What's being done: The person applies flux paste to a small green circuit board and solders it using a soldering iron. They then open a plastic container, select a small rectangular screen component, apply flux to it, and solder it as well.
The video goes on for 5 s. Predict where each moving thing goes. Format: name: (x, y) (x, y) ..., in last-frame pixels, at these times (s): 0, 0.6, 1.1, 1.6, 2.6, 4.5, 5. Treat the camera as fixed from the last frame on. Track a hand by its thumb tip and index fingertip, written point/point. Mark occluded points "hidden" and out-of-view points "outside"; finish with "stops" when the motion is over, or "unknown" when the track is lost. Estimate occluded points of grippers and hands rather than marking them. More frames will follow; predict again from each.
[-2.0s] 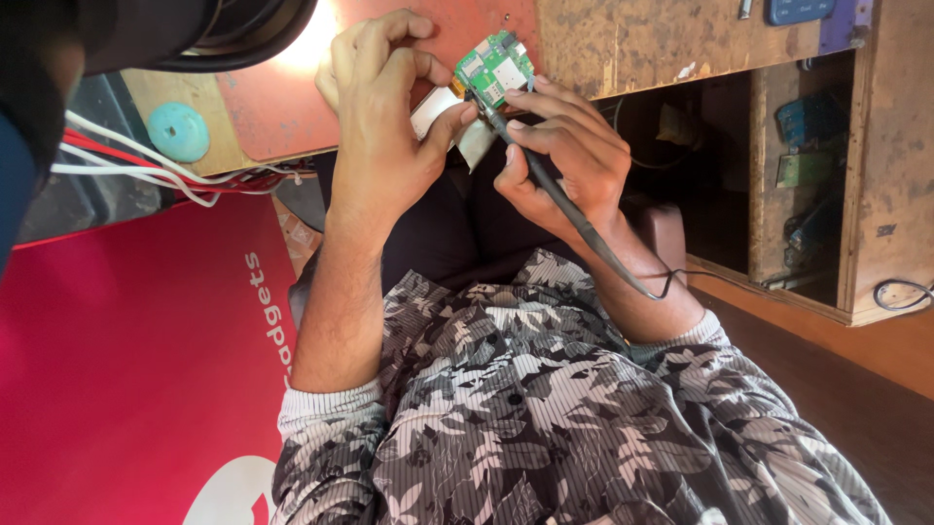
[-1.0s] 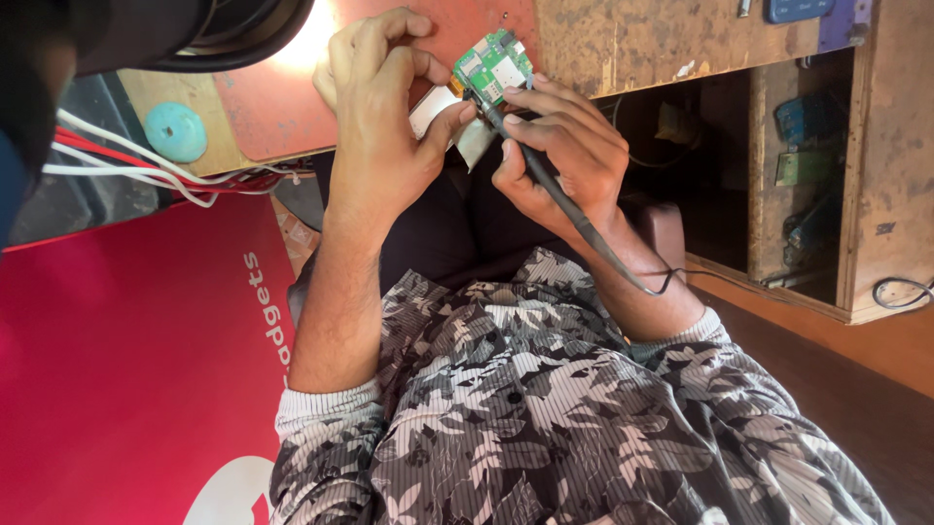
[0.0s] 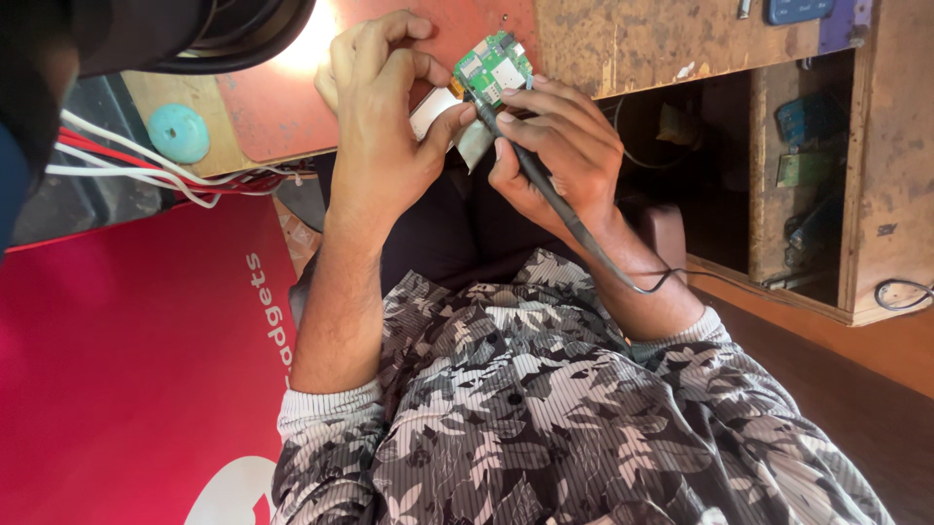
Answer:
black soldering iron: (541, 181) (543, 181) (549, 188) (549, 188) (693, 108) hidden hidden
small green circuit board: (492, 69) (492, 69) (492, 69) (492, 69) (490, 66) (444, 65) (438, 66)
small silver-backed screen with orange ribbon: (432, 112) (433, 112) (433, 112) (433, 113) (420, 117) (391, 42) (394, 35)
left hand: (470, 115)/(440, 84) (471, 115)/(441, 83) (474, 114)/(441, 84) (472, 115)/(440, 85) (466, 105)/(448, 92) (402, 47)/(391, 39) (382, 77)/(405, 56)
right hand: (498, 134)/(507, 123) (500, 134)/(507, 122) (507, 142)/(519, 133) (506, 141)/(516, 133) (718, 118)/(711, 103) unknown

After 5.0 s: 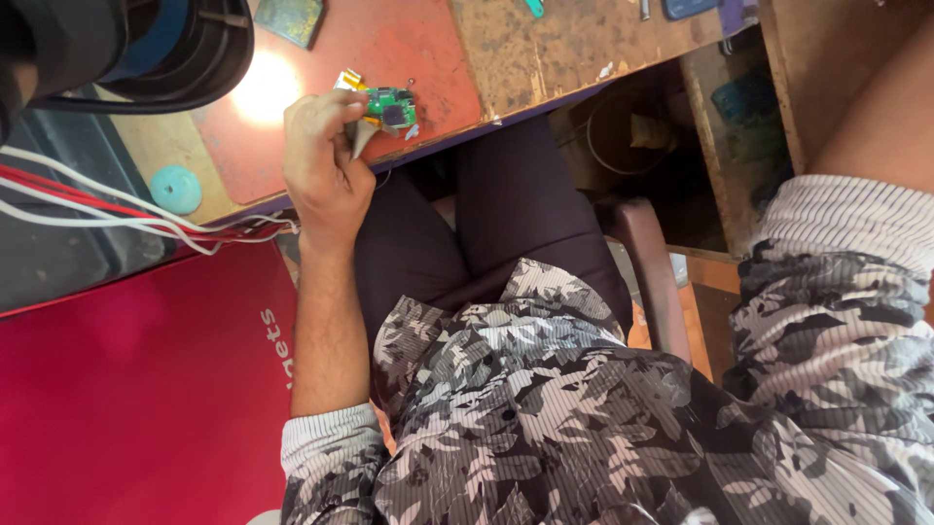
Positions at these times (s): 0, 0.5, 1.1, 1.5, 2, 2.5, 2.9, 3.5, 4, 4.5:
small green circuit board: (390, 108) (389, 116) (404, 110) (437, 59) (449, 58) hidden hidden hidden hidden hidden
small silver-backed screen with orange ribbon: (347, 89) (340, 96) (340, 122) (349, 116) (352, 108) (352, 108) (352, 108) hidden hidden hidden
wooden drawer: hidden hidden hidden hidden hidden (392, 195) (375, 205) (339, 207) stops
clear plastic container with hinged lid: hidden hidden hidden hidden hidden (240, 214) (240, 214) (224, 202) (233, 220) (358, 200)
left hand: (340, 127)/(352, 106) (341, 117)/(340, 106) (357, 128)/(316, 102) (338, 132)/(318, 107) (410, 191)/(390, 174) (427, 254)/(421, 267) (415, 282)/(405, 287) (248, 269)/(190, 247) (260, 277)/(208, 251) (363, 297)/(292, 254)

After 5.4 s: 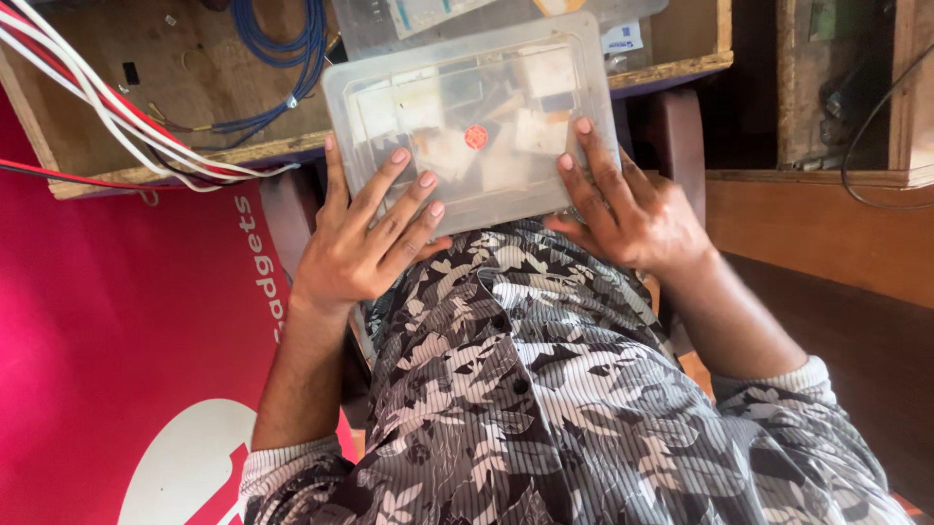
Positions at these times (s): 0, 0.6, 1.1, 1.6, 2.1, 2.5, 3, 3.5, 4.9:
clear plastic container with hinged lid: (470, 128) (505, 149) (495, 181) (492, 180) (483, 188) stops
small screen with plain white back: hidden hidden hidden hidden hidden hidden (469, 155) (520, 172) (531, 164)
left hand: (453, 246)/(439, 200) (427, 208)/(351, 119) (328, 7)/outside (374, 67)/(345, 42) (446, 192)/(423, 163) (484, 192)/(449, 134) (424, 175)/(423, 149) (512, 211)/(503, 143) (479, 170)/(473, 142)
right hand: (558, 228)/(577, 150) (611, 148)/(612, 113) (606, 201)/(610, 160) (592, 211)/(605, 169) (557, 171)/(561, 142) (532, 200)/(531, 162) (511, 180)/(522, 121) (548, 159)/(544, 141) (542, 172)/(542, 159)

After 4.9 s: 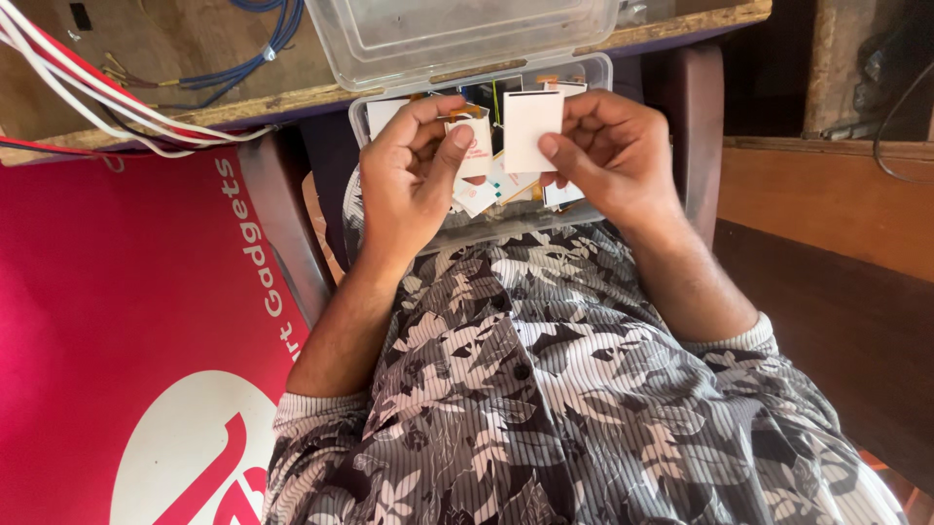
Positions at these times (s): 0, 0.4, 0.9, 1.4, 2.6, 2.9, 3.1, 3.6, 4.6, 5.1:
small black screen with white back: hidden hidden hidden hidden hidden hidden (455, 135) (465, 141) (524, 135) (607, 94)
small screen with plain white back: (533, 131) (545, 131) (604, 95) (651, 68) hidden hidden hidden hidden hidden hidden
small white screen with red stamp: (468, 146) (483, 175) (482, 171) (482, 171) hidden hidden hidden hidden hidden hidden
left hand: (475, 137)/(468, 105) (486, 160)/(481, 130) (442, 129)/(435, 99) (412, 136)/(376, 161) (446, 194)/(395, 149) (423, 186)/(399, 160) (428, 176)/(395, 131) (426, 162)/(405, 121) (489, 163)/(485, 144) unknown
right hand: (544, 140)/(545, 125) (564, 137)/(559, 117) (623, 98)/(622, 73) (673, 65)/(690, 26) (475, 186)/(443, 144) (482, 182)/(451, 145) (504, 169)/(495, 156) (472, 168)/(491, 131) (539, 145)/(544, 122) (611, 109)/(611, 117)

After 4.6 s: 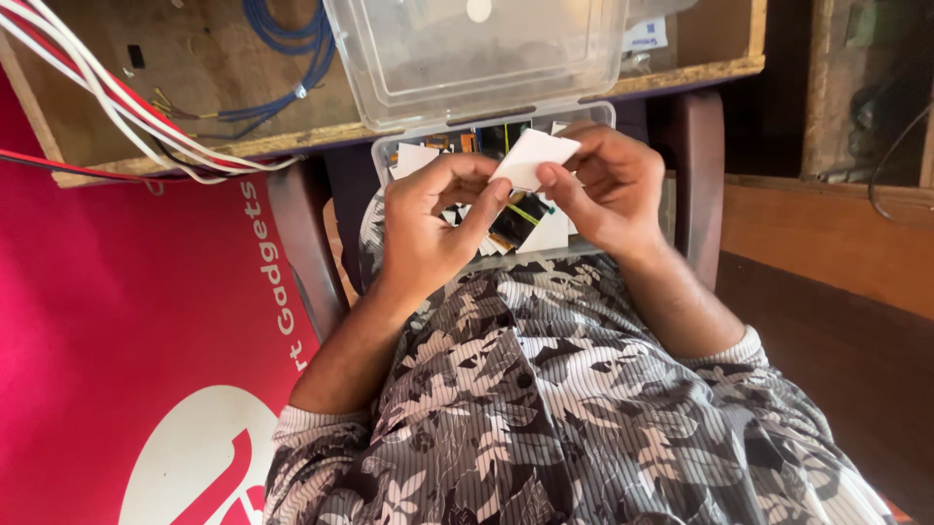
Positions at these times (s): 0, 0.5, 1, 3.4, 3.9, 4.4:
clear plastic container with hinged lid: (496, 193) (496, 193) (496, 193) (505, 200) (522, 198) (506, 196)
small black screen with white back: (534, 159) (609, 124) (637, 101) (717, 54) hidden hidden
right hand: (547, 169)/(553, 150) (614, 138)/(613, 144) (647, 123)/(642, 117) (772, 74)/(707, 55) unknown

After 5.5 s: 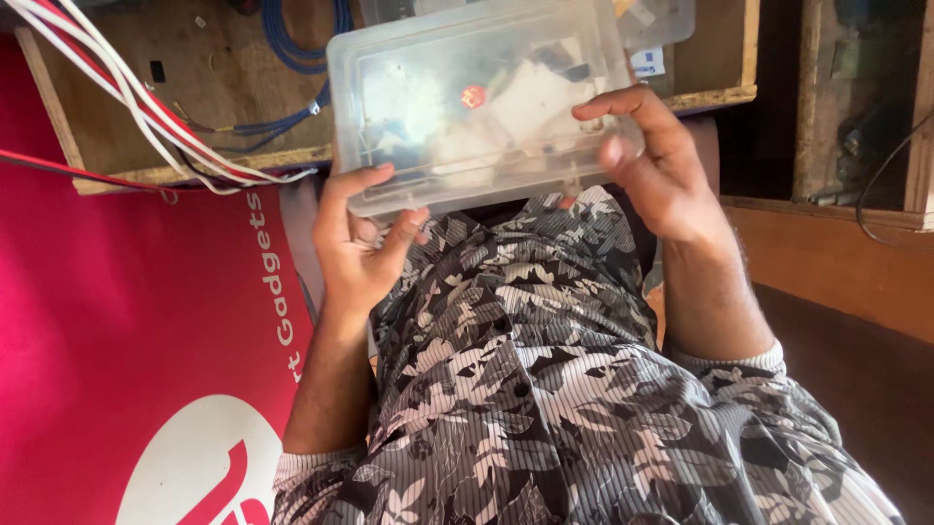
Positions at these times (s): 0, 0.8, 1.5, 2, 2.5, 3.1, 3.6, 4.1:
clear plastic container with hinged lid: (482, 109) (240, 45) (220, 67) (205, 58) (205, 58) hidden hidden hidden
small black screen with white back: hidden hidden hidden hidden hidden outside outside (636, 1)
left hand: (421, 214)/(387, 168) (312, 146)/(193, 116) (345, 159)/(340, 168) (352, 168)/(341, 167) (330, 150)/(341, 154) (311, 31)/(307, 48) (486, 104)/(447, 133) (576, 102)/(564, 60)
right hand: (593, 170)/(584, 116) (327, 74)/(333, 15) (287, 126)/(294, 42) (294, 134)/(306, 51) (623, 115)/(626, 118) (621, 2)/(641, 11) outside (650, 30)/outside

